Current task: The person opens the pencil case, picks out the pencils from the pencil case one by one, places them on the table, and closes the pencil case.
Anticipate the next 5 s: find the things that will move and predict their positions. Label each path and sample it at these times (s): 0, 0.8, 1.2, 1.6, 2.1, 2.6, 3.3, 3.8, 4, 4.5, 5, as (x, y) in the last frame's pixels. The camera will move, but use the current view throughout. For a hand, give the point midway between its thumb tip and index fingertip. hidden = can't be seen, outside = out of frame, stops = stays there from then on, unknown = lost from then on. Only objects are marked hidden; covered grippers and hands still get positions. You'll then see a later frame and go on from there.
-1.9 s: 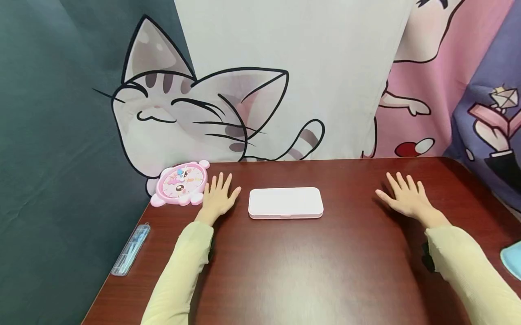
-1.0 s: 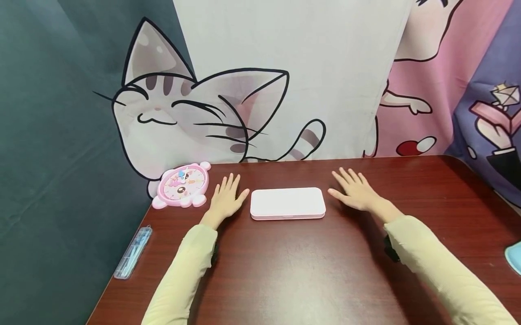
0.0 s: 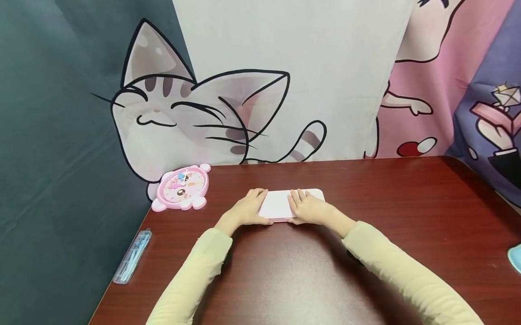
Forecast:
dark blue pencil: hidden hidden hidden hidden hidden (288, 198) (315, 189) (354, 182) (360, 186) (353, 187) (355, 185)
left hand: (269, 206) (267, 206) (259, 187) (256, 186) unknown
right hand: (289, 209) (295, 207) (318, 186) (322, 177) (316, 199) (317, 198) (345, 183) (384, 181) (387, 184) (381, 189) (384, 186)

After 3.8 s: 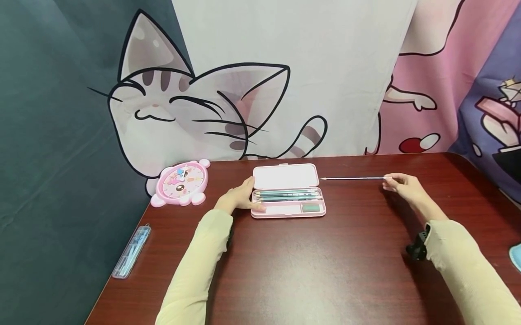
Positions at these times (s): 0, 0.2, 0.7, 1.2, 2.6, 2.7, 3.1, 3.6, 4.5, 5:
teal green pencil: hidden hidden hidden hidden (288, 193) (293, 192) (322, 181) (357, 185) (353, 183) (358, 184)
right hand: (386, 178) (388, 181) (382, 186) (385, 183) (315, 194) (317, 191) (349, 183) (382, 189) (368, 184) (315, 194)

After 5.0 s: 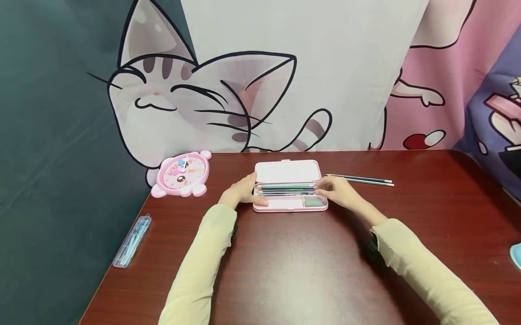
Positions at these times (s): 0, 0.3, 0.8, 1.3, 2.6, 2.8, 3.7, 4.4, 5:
blue striped pencil: hidden (289, 191) (302, 184) (351, 180) (365, 184) stops
teal green pencil: hidden hidden hidden hidden hidden (289, 186) (289, 185) (331, 177) (362, 183)
right hand: (317, 190) (314, 192) (326, 182) (375, 181) (334, 182) (316, 186) (309, 185) (355, 178) (391, 185)

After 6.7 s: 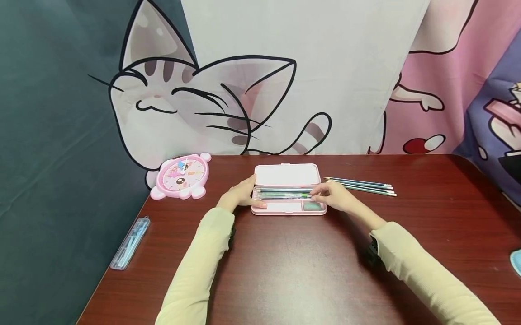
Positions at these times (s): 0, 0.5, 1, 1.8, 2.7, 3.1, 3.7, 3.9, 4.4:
blue striped pencil: (286, 197) (290, 197) (305, 194) (327, 191) (365, 193) stops
right hand: (312, 198) (312, 197) (323, 191) (352, 190) (392, 196) (391, 197) (343, 191) (331, 193) (313, 192)

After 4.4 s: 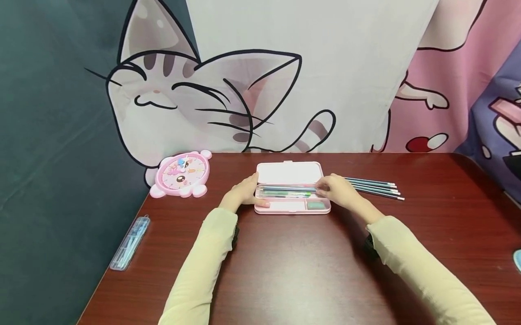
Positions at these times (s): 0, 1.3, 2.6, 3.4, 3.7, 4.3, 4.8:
dark blue pencil: (291, 189) (327, 179) (367, 192) (375, 194) stops
teal green pencil: hidden (291, 192) (291, 192) (291, 192) (291, 192) (311, 184) (356, 190)
right hand: (317, 191) (348, 182) (393, 197) (326, 190) (314, 194) (334, 182) (383, 190)

